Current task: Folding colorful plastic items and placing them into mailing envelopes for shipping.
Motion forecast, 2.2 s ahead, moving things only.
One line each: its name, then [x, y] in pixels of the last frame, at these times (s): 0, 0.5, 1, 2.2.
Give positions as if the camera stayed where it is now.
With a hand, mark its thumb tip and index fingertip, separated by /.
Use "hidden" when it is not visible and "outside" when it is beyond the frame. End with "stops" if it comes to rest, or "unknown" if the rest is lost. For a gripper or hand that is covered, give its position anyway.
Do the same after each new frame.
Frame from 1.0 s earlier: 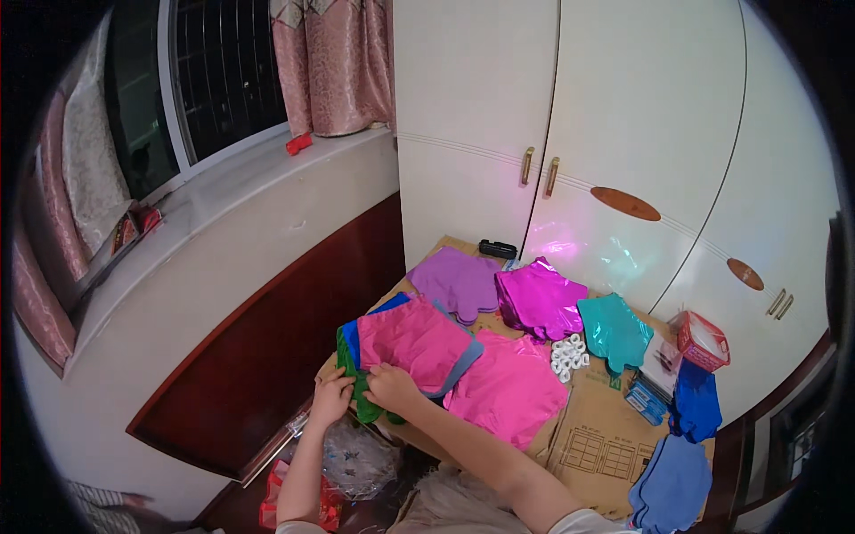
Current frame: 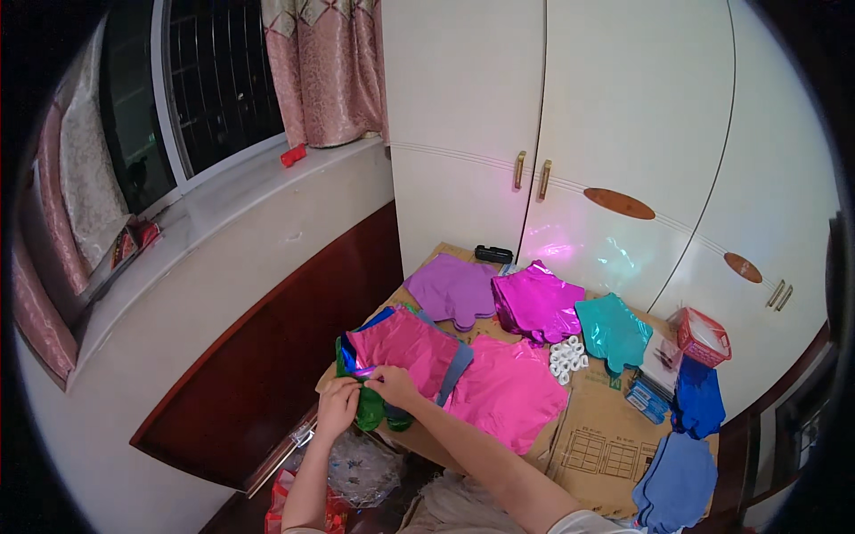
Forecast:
stack of multicolored shell-shaped foil balloons: [405, 351] [483, 294] [653, 341] [584, 453]
left hand: [357, 395]/[358, 385] [373, 391]/[364, 382] [403, 385]/[399, 367] [536, 461]/[548, 466]
right hand: [366, 383]/[371, 380] [531, 275]/[530, 274] [698, 336]/[701, 333] [560, 518]/[573, 486]

